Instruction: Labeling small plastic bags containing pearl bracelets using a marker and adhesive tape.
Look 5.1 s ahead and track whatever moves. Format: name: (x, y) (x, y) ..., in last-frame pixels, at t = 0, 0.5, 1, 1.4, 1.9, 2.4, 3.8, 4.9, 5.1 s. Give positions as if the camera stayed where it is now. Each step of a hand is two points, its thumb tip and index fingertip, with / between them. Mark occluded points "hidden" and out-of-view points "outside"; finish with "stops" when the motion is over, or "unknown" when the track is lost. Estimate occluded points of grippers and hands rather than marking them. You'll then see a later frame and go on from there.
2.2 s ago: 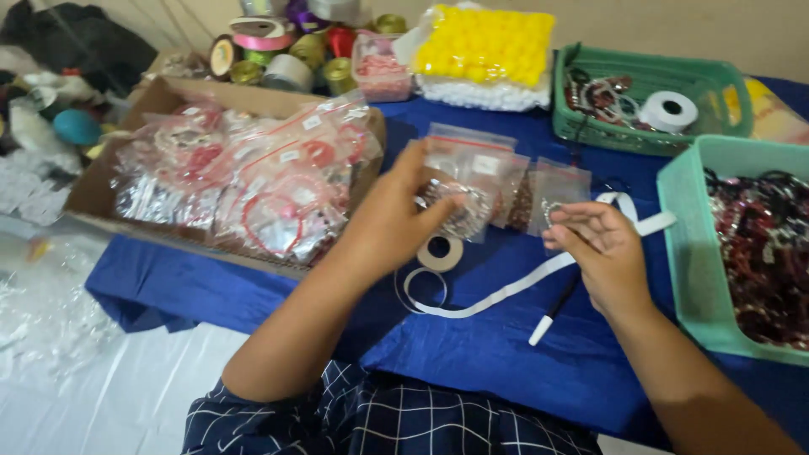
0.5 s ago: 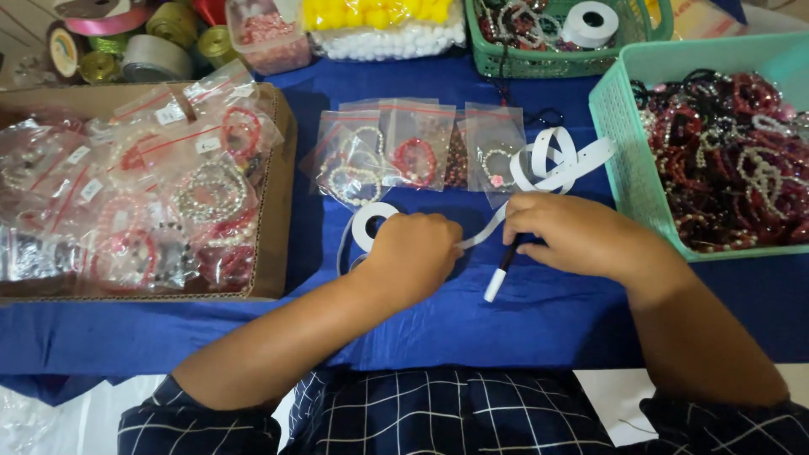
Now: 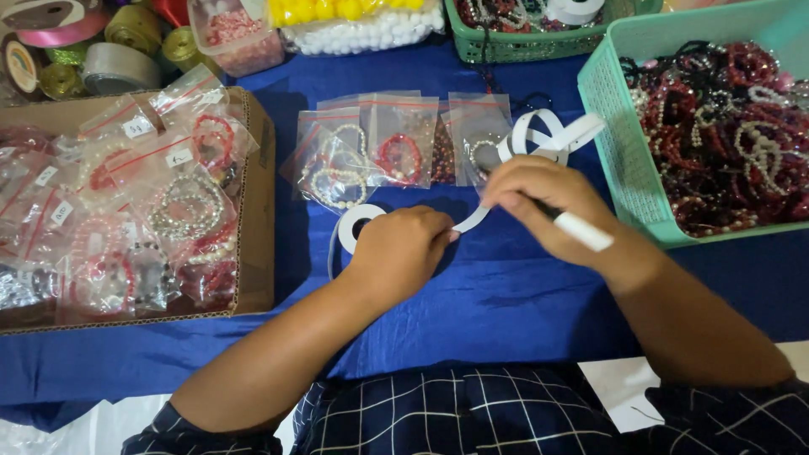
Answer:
black marker with white cap: (556, 216) (512, 200) (542, 180) (530, 189) (536, 224) (463, 270) stops
white label tape roll with loose strip: (470, 221) (466, 215) (459, 216) (456, 217) (461, 209) (457, 215) (453, 216) (416, 229) (417, 219)
bag with white pearl bracelet: (334, 181) (334, 181) (334, 181) (334, 181) (334, 181) (334, 181) (334, 181) (343, 177) (378, 168)
small white label: hidden hidden hidden hidden hidden hidden (499, 203) (331, 117) (372, 104)
left hand: (454, 236)/(445, 237) (440, 234)/(446, 221) (435, 233)/(445, 219) (437, 232)/(443, 220) (438, 228)/(445, 214) (442, 230)/(445, 198) (441, 223)/(446, 194) (431, 223)/(417, 219) (432, 224)/(423, 209)
right hand: (492, 214)/(487, 208) (485, 210)/(478, 195) (487, 196)/(481, 191) (477, 205)/(483, 206) (493, 203)/(493, 196) (464, 231)/(466, 207) (496, 207)/(511, 209) (346, 152)/(321, 111) (375, 148)/(367, 97)

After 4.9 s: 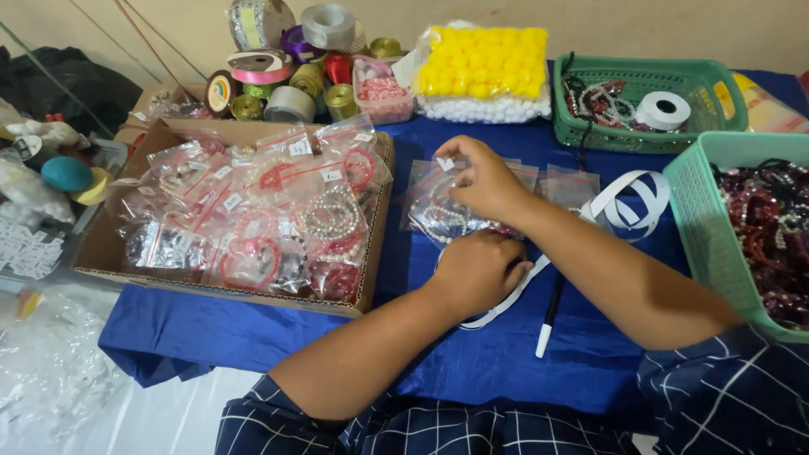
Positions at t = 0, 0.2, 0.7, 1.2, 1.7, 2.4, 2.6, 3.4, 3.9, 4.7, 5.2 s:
white label tape roll with loose strip: (536, 268) (550, 258) (549, 306) (549, 306) (549, 306) (549, 306) (549, 306) (549, 306) (549, 306) (541, 254) (512, 301)
bag with white pearl bracelet: (442, 215) (482, 213) (565, 263) (542, 271) (555, 275) (550, 275) (550, 276) (549, 278) (552, 240) (307, 242) (323, 271)
small white label: (446, 163) (490, 159) (595, 209) (600, 224) (584, 247) (568, 255) (568, 256) (570, 255) (578, 210) (400, 232) (288, 247)
left hand: (529, 269)/(513, 263) (534, 268)/(526, 254) (540, 242)/(535, 218) (531, 253)/(550, 245) (539, 260)/(554, 252) (545, 264)/(550, 251) (545, 263)/(551, 257) (543, 261)/(545, 257) (496, 224)/(513, 206) (517, 277)/(523, 230) (524, 265)/(529, 220)
right hand: (450, 194)/(439, 157) (482, 195)/(485, 152) (579, 247)/(594, 201) (593, 239)/(596, 217) (576, 257)/(577, 246) (569, 265)/(581, 224) (569, 265)/(582, 226) (565, 265)/(573, 225) (568, 259)/(568, 236) (339, 239)/(324, 193) (469, 253)/(461, 218)

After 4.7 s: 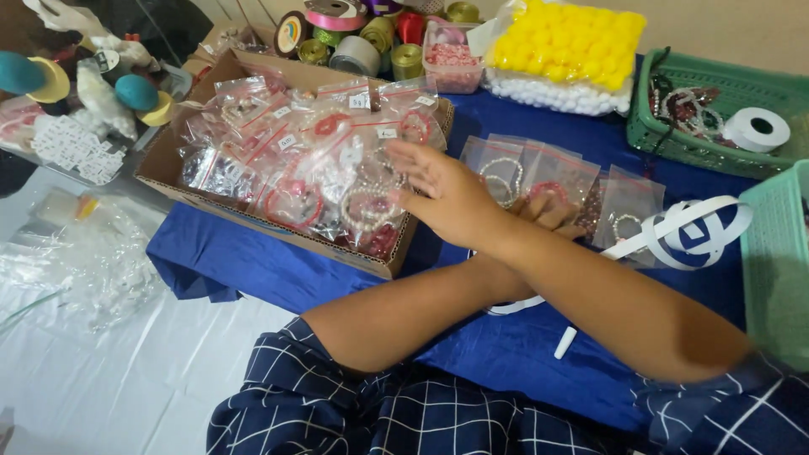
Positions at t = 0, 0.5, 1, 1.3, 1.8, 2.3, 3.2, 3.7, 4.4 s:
black marker with white cap: (569, 334) (569, 334) (569, 334) (574, 319) (647, 330) (669, 324) (702, 285) (698, 286) (621, 329)
white label tape roll with loose strip: (614, 252) (570, 294) (657, 264) (651, 265) (662, 284) (657, 276) (634, 281) (632, 280) (631, 273)
bag with white pearl bracelet: (364, 196) (375, 228) stops
small white label: (464, 203) (349, 197) stops
left hand: (568, 274)/(585, 227) (579, 263)/(596, 217) (596, 278)/(581, 270) (581, 288)/(577, 278) (606, 292)/(610, 282) (597, 279)/(610, 275) (589, 286)/(603, 280) (590, 286)/(604, 281) (593, 283)/(607, 274)
right hand: (395, 200)/(389, 150) (530, 237)/(531, 199) (631, 307)/(617, 290) (625, 320)/(605, 295) (625, 297)/(633, 282) (643, 293)/(649, 282) (637, 282)/(635, 274) (632, 281)/(639, 281) (650, 307)/(640, 288)

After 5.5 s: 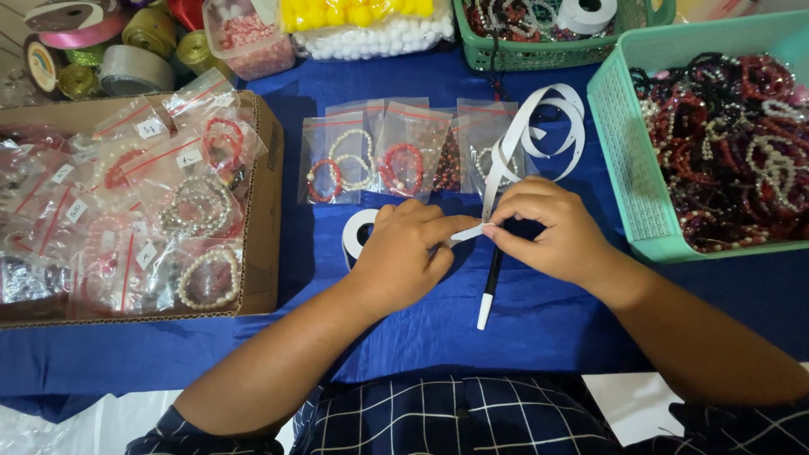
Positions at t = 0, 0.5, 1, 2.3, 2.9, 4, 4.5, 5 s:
white label tape roll with loose strip: (469, 233) (472, 230) (469, 236) (457, 275) stops
bag with thin red bracelet: (325, 172) (325, 172) (325, 172) (325, 172) (402, 172) (456, 211) (439, 193) (434, 167)
small white label: (485, 227) (518, 221) (461, 174) (364, 133) (442, 155) (486, 178) (455, 144) (449, 122)
left hand: (446, 252)/(474, 223) (453, 254)/(470, 224) (459, 248)/(460, 227) (444, 221)/(418, 174) (426, 199)/(367, 133) (449, 213)/(450, 178) (435, 200)/(418, 150) (422, 203)/(422, 163)
right hand: (488, 233)/(496, 222) (515, 226)/(533, 227) (470, 180)/(465, 161) (356, 135)/(361, 124) (439, 146)/(434, 137) (504, 174)/(498, 160) (480, 207)/(482, 182) (471, 183)/(460, 156)

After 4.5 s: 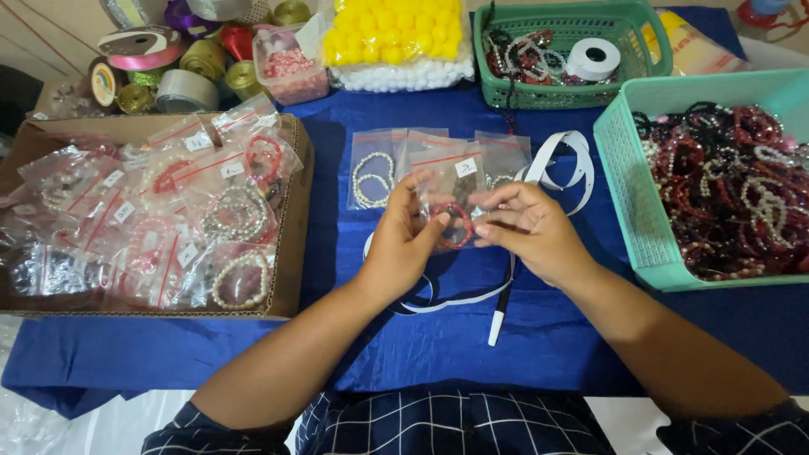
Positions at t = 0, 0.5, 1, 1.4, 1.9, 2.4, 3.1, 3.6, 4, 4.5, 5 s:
black marker with white cap: (503, 298) (503, 298) (503, 298) (503, 298) (503, 298) (503, 298) (514, 280) (518, 265) (589, 229) (560, 227) (566, 222)
white label tape roll with loose strip: (487, 294) (487, 294) (487, 294) (487, 294) (507, 263) (495, 263) stops
bag with thin red bracelet: (449, 212) (444, 188) (254, 195) (249, 191) stops
small white label: (465, 168) (459, 148) (337, 152) (232, 156) stops
left hand: (445, 218)/(431, 171) (433, 221)/(434, 184) (445, 231)/(446, 192) (444, 238)/(446, 198) (487, 292)/(477, 263) (476, 272)/(471, 272) (483, 268)/(475, 265) (478, 267)/(485, 257) stops
right hand: (487, 227)/(490, 204) (480, 204)/(470, 179) (281, 215)/(260, 179) (310, 232)/(274, 181) (511, 234)/(498, 224) (528, 286)/(509, 274) (507, 274)/(502, 249) (514, 258)/(520, 251) (549, 222)/(531, 243) (502, 236)/(525, 243) (510, 227)/(532, 236)

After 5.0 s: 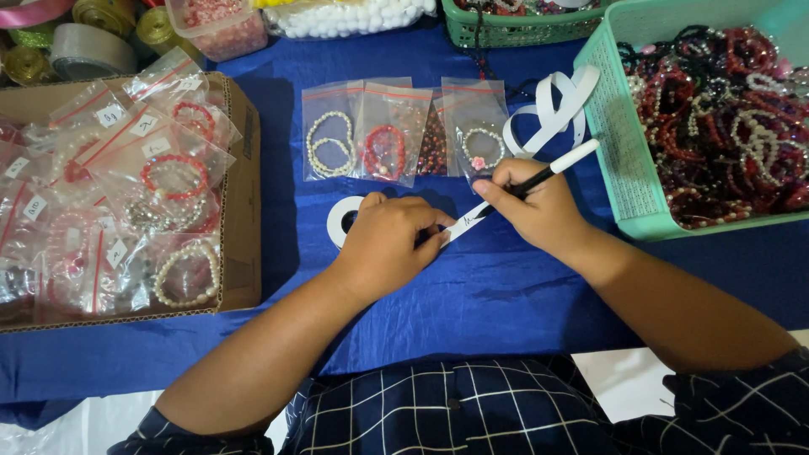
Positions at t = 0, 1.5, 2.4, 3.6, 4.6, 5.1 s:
black marker with white cap: (537, 179) (491, 267) stops
white label tape roll with loose strip: (464, 224) (464, 214) (463, 219) (449, 284) stops
bag with red bead bracelet: (387, 140) (387, 140) (387, 140) (400, 142) (450, 218) (434, 212)
small white label: hidden hidden hidden (422, 73) (476, 130) (466, 160)
left hand: (447, 241)/(451, 230) (440, 241)/(467, 225) (441, 233)/(454, 215) (435, 215)/(415, 169) (447, 210)/(455, 185) (418, 188)/(438, 167)
right hand: (479, 188)/(503, 196) (459, 238)/(475, 223) (482, 224)/(506, 217) (416, 127)/(404, 72) (468, 170)/(477, 116) (476, 170)/(477, 146)

